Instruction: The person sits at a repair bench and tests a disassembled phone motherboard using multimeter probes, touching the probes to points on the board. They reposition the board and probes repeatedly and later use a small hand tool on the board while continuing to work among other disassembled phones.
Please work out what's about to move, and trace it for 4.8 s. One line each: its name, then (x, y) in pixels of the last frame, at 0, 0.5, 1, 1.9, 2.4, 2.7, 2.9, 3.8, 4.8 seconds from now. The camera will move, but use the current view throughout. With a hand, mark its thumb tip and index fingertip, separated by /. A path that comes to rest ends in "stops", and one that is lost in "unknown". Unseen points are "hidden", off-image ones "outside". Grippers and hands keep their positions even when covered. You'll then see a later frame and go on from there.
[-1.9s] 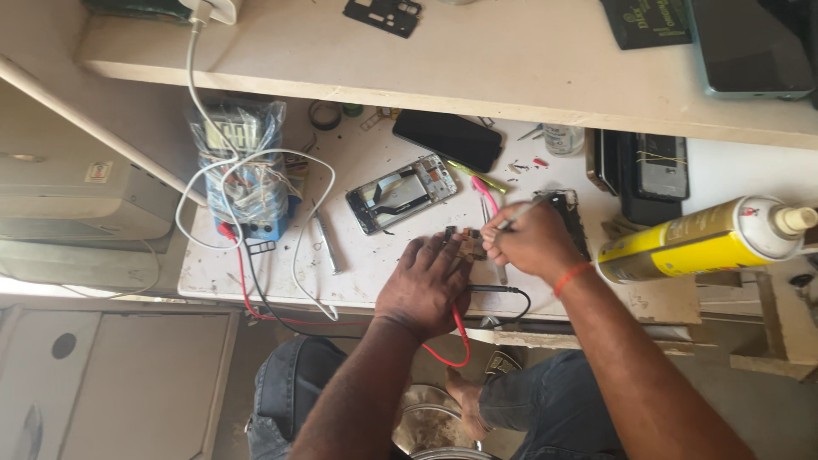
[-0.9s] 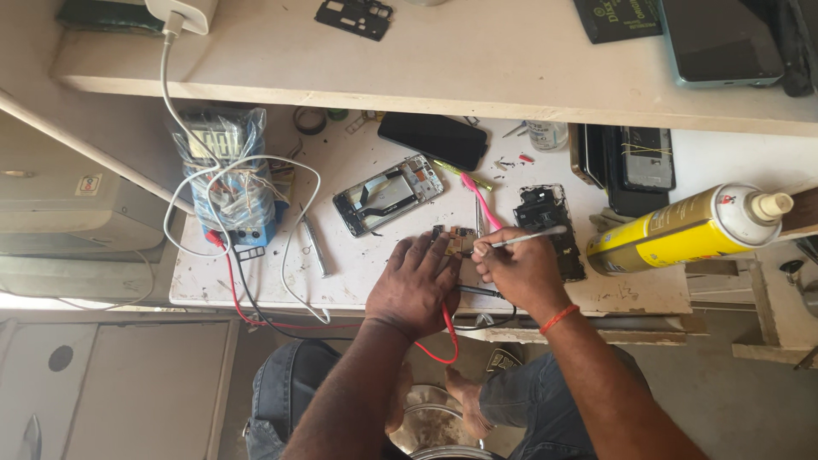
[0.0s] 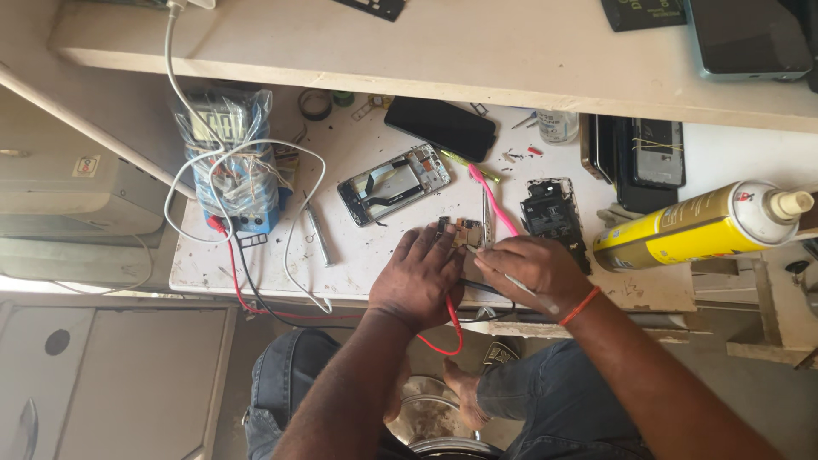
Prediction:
metal scalpel tool: (514, 281) (510, 295) (515, 307) (515, 302) (492, 282) (520, 294) (515, 294) (516, 251) (511, 243)
small phone motherboard: (461, 233) (460, 232) (460, 232) (456, 234) (458, 235) (458, 235) (458, 233) (450, 246) (444, 246)
red multimeter probe: (451, 308) (448, 307) (446, 307) (445, 309) (444, 312) (442, 317) (440, 312) (439, 292) (433, 282)
black multimeter probe: (481, 286) (481, 286) (481, 286) (478, 294) (469, 290) (467, 295) (473, 308) (471, 305) (467, 304)
left hand: (456, 285)/(461, 248) (454, 297)/(458, 251) (453, 295)/(458, 249) (454, 294)/(457, 249) (462, 302)/(439, 259) (474, 301)/(437, 268) (457, 284)/(438, 268) (444, 271)/(440, 236) (448, 270)/(434, 234)
right hand: (484, 270)/(482, 259) (480, 273)/(486, 264) (478, 271)/(486, 267) (488, 267)/(490, 252) (515, 282)/(510, 230) (527, 276)/(513, 235) (525, 285)/(515, 239) (500, 251)/(483, 249) (478, 245)/(487, 240)

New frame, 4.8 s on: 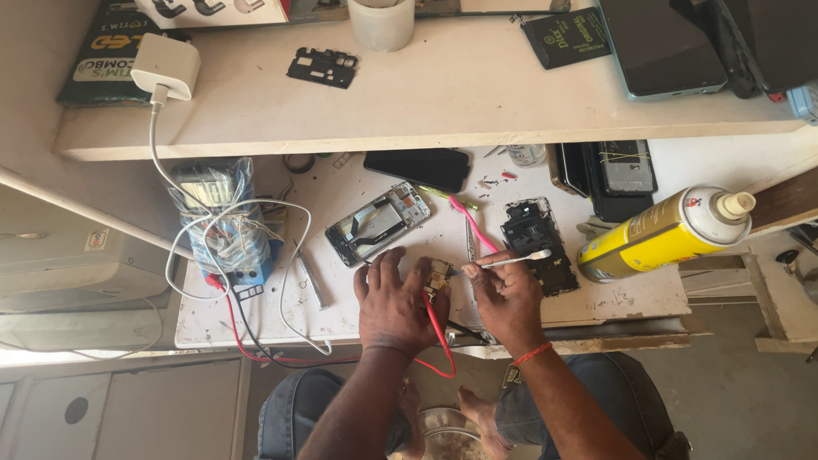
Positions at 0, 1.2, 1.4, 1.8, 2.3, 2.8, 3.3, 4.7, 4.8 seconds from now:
metal scalpel tool: (502, 263) (487, 238) (487, 234) (487, 231) (490, 228) (465, 225) (500, 239) (449, 214) (460, 223)
pink toothbrush: (476, 227) (476, 227) (476, 227) (476, 227) (476, 227) (438, 228) (433, 233) stops
right hand: (470, 269)/(479, 263) (465, 255)/(473, 250) (464, 248)/(471, 248) (463, 247)/(467, 249) (461, 240)/(463, 246) (435, 240)/(436, 245) (466, 252)/(473, 247) (432, 243)/(446, 239) (443, 239)/(452, 233)

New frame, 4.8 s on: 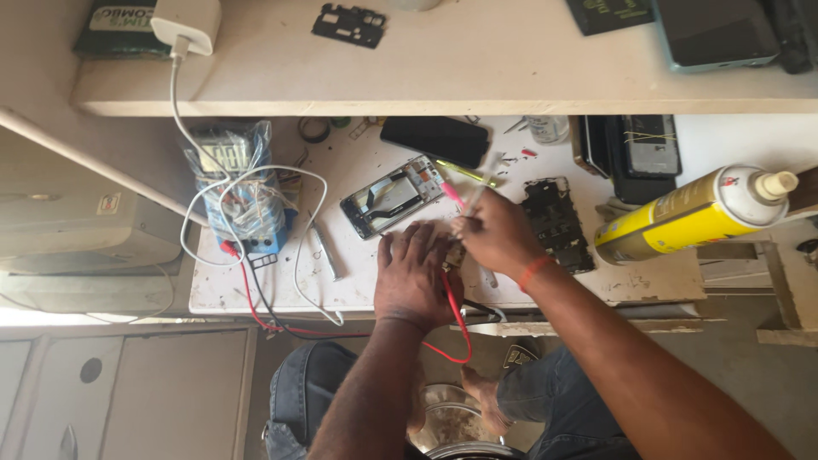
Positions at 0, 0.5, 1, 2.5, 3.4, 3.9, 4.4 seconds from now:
metal scalpel tool: (474, 202) (498, 224) (492, 223) (516, 202) (500, 231) (480, 193) (500, 214)
pink toothbrush: (454, 195) (454, 195) (454, 195) (464, 209) (486, 202) stops
metal tweezers: (488, 275) (488, 275) (488, 275) (470, 202) (481, 208) stops
right hand: (456, 217)/(466, 211) (471, 236)/(482, 232) (472, 226)/(480, 226) (481, 197)/(488, 193) (467, 241)/(475, 238) (458, 214)/(467, 209) (471, 226)/(478, 223)

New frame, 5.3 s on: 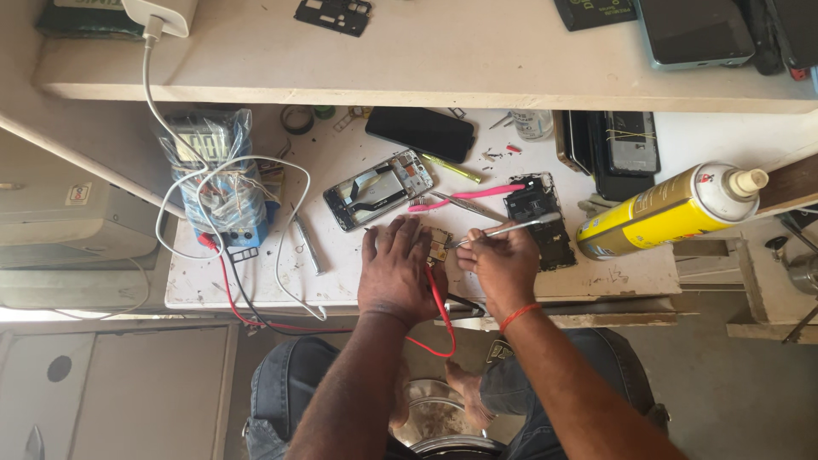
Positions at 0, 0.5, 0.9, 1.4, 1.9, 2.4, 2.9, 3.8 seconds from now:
metal scalpel tool: (506, 230) (492, 236) (509, 235) (496, 224) (476, 229) (468, 193) (461, 197) (472, 192)
right hand: (470, 231)/(479, 232) (463, 227)/(465, 230) (474, 230)/(482, 230) (464, 231)/(471, 229) (455, 236)/(457, 231) (443, 207)/(450, 205) (438, 218)/(445, 214) (442, 204)/(448, 203)

